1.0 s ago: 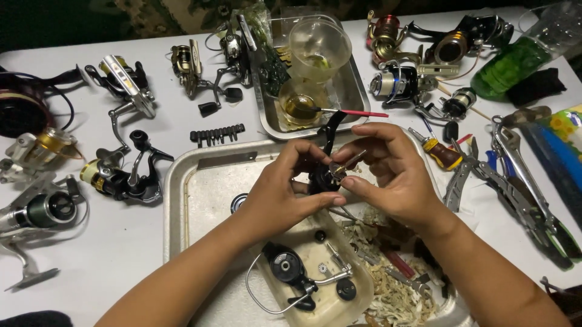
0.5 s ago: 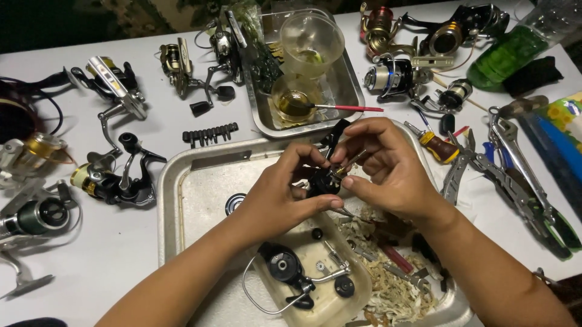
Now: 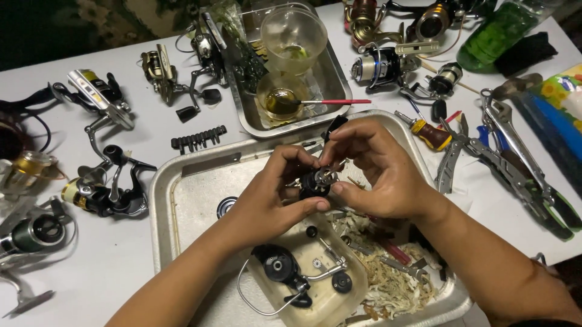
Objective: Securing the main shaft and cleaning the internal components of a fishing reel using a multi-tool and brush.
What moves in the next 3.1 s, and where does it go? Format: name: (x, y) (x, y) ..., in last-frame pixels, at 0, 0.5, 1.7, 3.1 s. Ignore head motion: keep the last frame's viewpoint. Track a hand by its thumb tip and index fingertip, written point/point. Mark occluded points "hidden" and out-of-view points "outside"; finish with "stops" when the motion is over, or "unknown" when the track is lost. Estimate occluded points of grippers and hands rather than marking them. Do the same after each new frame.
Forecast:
black fishing reel body with main shaft: (317, 180) (321, 184) (317, 184) (318, 200)
left hand: (325, 204)/(308, 164) (318, 209)/(304, 169) (326, 210)/(309, 167) (327, 219)/(321, 178)
right hand: (332, 187)/(334, 131) (335, 196)/(334, 141) (332, 199)/(327, 142) (326, 219)/(330, 176)

